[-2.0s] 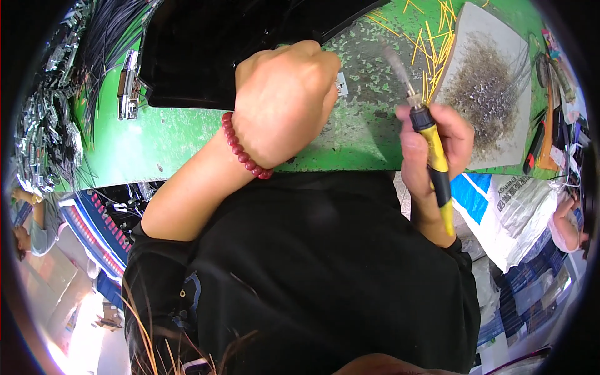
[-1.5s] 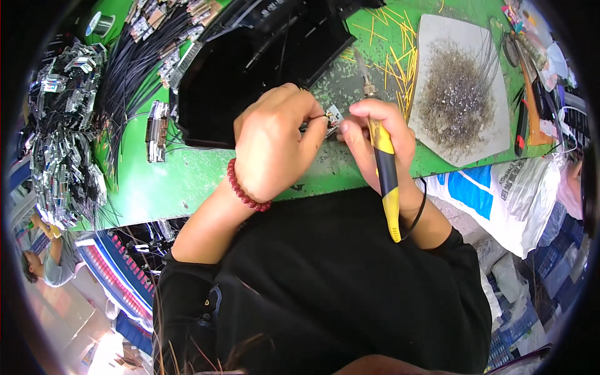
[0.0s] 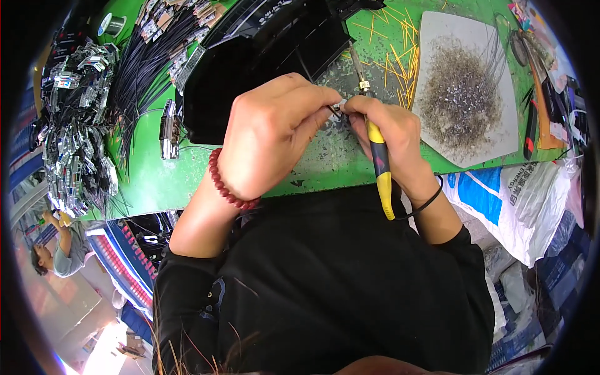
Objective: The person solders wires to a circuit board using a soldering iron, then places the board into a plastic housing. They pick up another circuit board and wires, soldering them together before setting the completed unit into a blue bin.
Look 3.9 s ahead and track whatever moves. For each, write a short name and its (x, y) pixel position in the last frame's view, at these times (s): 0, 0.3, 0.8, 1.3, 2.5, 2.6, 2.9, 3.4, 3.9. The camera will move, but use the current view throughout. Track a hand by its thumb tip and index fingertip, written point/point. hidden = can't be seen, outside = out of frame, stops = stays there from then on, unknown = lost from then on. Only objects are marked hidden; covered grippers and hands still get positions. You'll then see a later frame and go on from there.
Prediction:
yellow and black soldering iron: (375, 136) (427, 134) (423, 141) (411, 127) (398, 136) (400, 136) (431, 157) (426, 163) (418, 162)
left hand: (319, 111)/(334, 96) (313, 110)/(318, 107) (322, 117)/(328, 106) (338, 119)/(336, 119) (334, 122)/(331, 118) (333, 120)/(330, 116) (332, 112)/(329, 109) stops
right hand: (355, 123)/(352, 109) (379, 126)/(398, 98) (369, 125)/(398, 102) (364, 130)/(392, 89) (360, 124)/(376, 101) (363, 122)/(377, 97) (426, 157)/(404, 111) (402, 156)/(415, 138) (390, 153)/(406, 139)

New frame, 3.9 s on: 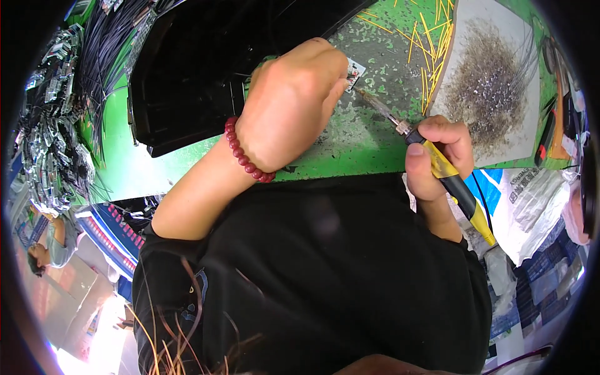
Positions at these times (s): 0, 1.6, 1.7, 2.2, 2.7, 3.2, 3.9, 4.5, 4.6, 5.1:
yellow and black soldering iron: (436, 161) (436, 160) (435, 161) (443, 169) (440, 142) (376, 90) (543, 89) (394, 92) (379, 79) (467, 91)
black plastic housing: (220, 58) (220, 58) (220, 58) (220, 58) (220, 58) (220, 58) (220, 58) outside outside (120, 161)
small circuit board with black cable: (354, 73) (354, 73) (354, 73) (354, 73) (354, 74) (278, 60) hidden hidden hidden (209, 224)
chrome light piece with black wires: (136, 114) (136, 114) (136, 114) (136, 114) (136, 114) (136, 114) outside hidden outside (64, 81)
left hand: (336, 82)/(333, 78) (338, 80)/(335, 77) (338, 80)/(335, 77) (338, 81)/(335, 80) (337, 75)/(332, 70) (267, 82)/(258, 26) unknown
right hand: (405, 145)/(425, 130) (403, 145)/(421, 130) (402, 145)/(420, 130) (414, 156)/(436, 140) (390, 106)/(394, 89) (305, 59)/(309, 29) unknown

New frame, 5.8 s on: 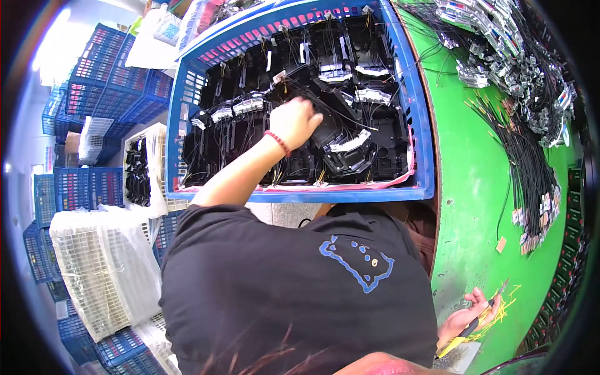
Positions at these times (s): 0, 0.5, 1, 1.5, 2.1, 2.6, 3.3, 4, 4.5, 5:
yellow and black soldering iron: (478, 319) (470, 318) (469, 319) (469, 306) (464, 304) (460, 302) (470, 333) (462, 318) outside outside
black plastic housing: (323, 120) (318, 121) (270, 70) (233, 57) (262, 71) (271, 58) hidden hidden hidden hidden
chrome light piece with black wires: (350, 142) (346, 166) (270, 123) (244, 90) hidden hidden hidden hidden hidden hidden
small circuit board with black cable: (501, 245) (501, 245) (501, 245) (501, 245) (501, 245) (501, 245) (490, 268) (462, 299) stops
left hand: (322, 118)/(310, 116) (311, 154)/(301, 152) (253, 79)/(248, 73) (222, 63)/(215, 63) (240, 84)/(237, 83) (268, 45)/(255, 43) (489, 256)/(489, 255) (475, 243)/(480, 248) (478, 307)/(482, 307) (484, 305)/(487, 306)
right hand: (486, 302)/(497, 293) (480, 302)/(491, 293) (477, 303)/(487, 294) (476, 285)/(487, 277) (472, 276)/(482, 267) (463, 283)/(473, 277) (473, 312)/(485, 314) (465, 303)/(480, 304) outside/(454, 368) outside

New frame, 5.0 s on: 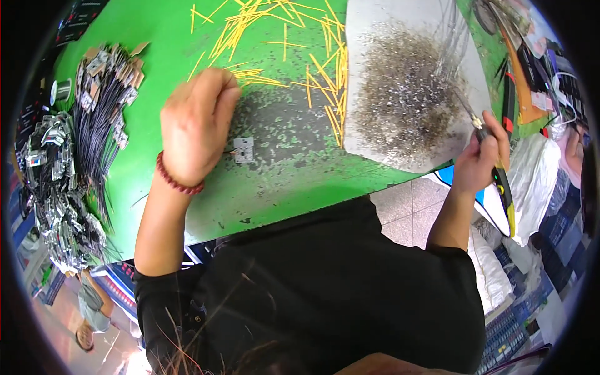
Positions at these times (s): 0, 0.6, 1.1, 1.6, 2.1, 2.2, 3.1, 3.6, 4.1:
yellow and black soldering iron: (493, 159) (491, 150) (343, 188) (329, 187) (324, 191) (332, 191) (417, 158) (390, 170) (334, 191)
short yellow wire: hidden (227, 147) (236, 160) (238, 159) (238, 160) (238, 159) (229, 166) stops
short yellow wire: hidden hidden hidden hidden hidden hidden hidden (218, 122) (238, 157)
left hand: (236, 92)/(230, 91) (224, 148)/(220, 145) (232, 161)/(227, 162) (232, 158)/(228, 159) (232, 158)/(228, 160) (231, 156)/(227, 159) (272, 88)/(264, 83) (215, 127)/(210, 123) (233, 160)/(227, 162)
right hand: (489, 135)/(488, 112) (483, 132)/(485, 125) (312, 189)/(327, 164) (299, 185)/(311, 163) (296, 190)/(307, 164) (305, 191)/(318, 164) (396, 145)/(411, 126) (366, 158)/(383, 137) (304, 186)/(318, 167)

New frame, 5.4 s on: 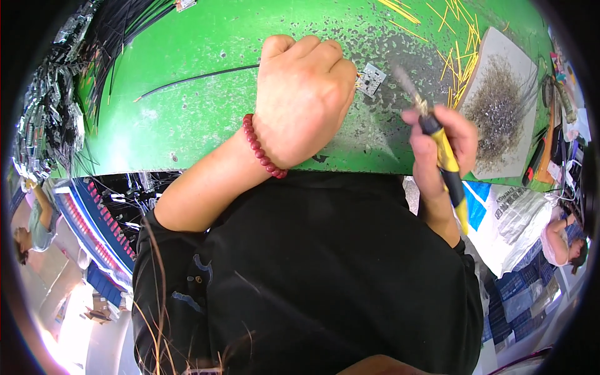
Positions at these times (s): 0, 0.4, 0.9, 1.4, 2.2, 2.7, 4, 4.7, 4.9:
yellow and black soldering iron: (442, 148) (415, 127) (437, 119) (433, 122) hidden (571, 174) (424, 123) (441, 122) (435, 121)
short yellow wire: (358, 78) (334, 79) (334, 79) (334, 79) (334, 79) (334, 79) hidden hidden hidden
left hand: (343, 78)/(340, 84) (321, 73)/(320, 71) outside (87, 42)/(89, 43) unknown
right hand: (408, 141)/(433, 108) (384, 97)/(385, 75) (411, 92)/(415, 67) (408, 96)/(413, 74) unknown

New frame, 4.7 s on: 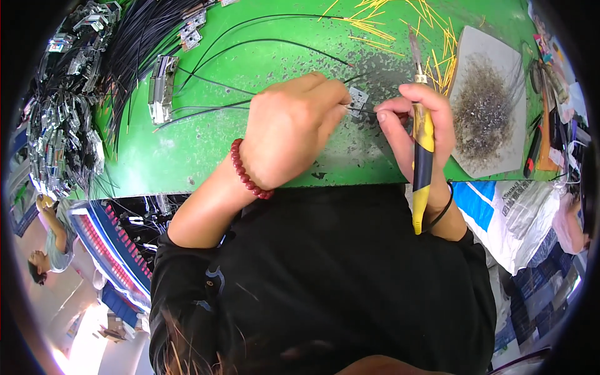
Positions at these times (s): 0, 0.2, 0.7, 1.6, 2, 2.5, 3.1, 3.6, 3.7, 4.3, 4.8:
yellow and black soldering iron: (423, 129) (418, 130) (431, 139) (451, 142) (513, 181) (528, 145) (527, 144) (468, 171) (454, 170) (441, 161) (439, 161)
left hand: (335, 109)/(336, 102) (353, 115)/(354, 109) (358, 116)/(352, 114) (354, 115)/(354, 113) (345, 97)/(347, 94) (338, 109)/(345, 107) (335, 111)/(340, 106) (348, 108)/(345, 106) (347, 107)/(344, 106) (348, 98)/(342, 98) (347, 99)/(340, 98)
right hand: (383, 112)/(404, 84) (373, 117)/(394, 86) (385, 121)/(408, 97) (423, 116)/(428, 89) (514, 165)/(509, 140) (521, 120)/(523, 123) (522, 120)/(523, 124) (457, 159)/(461, 147) (437, 157)/(444, 145) (416, 149)/(428, 136) (411, 147)/(424, 136)

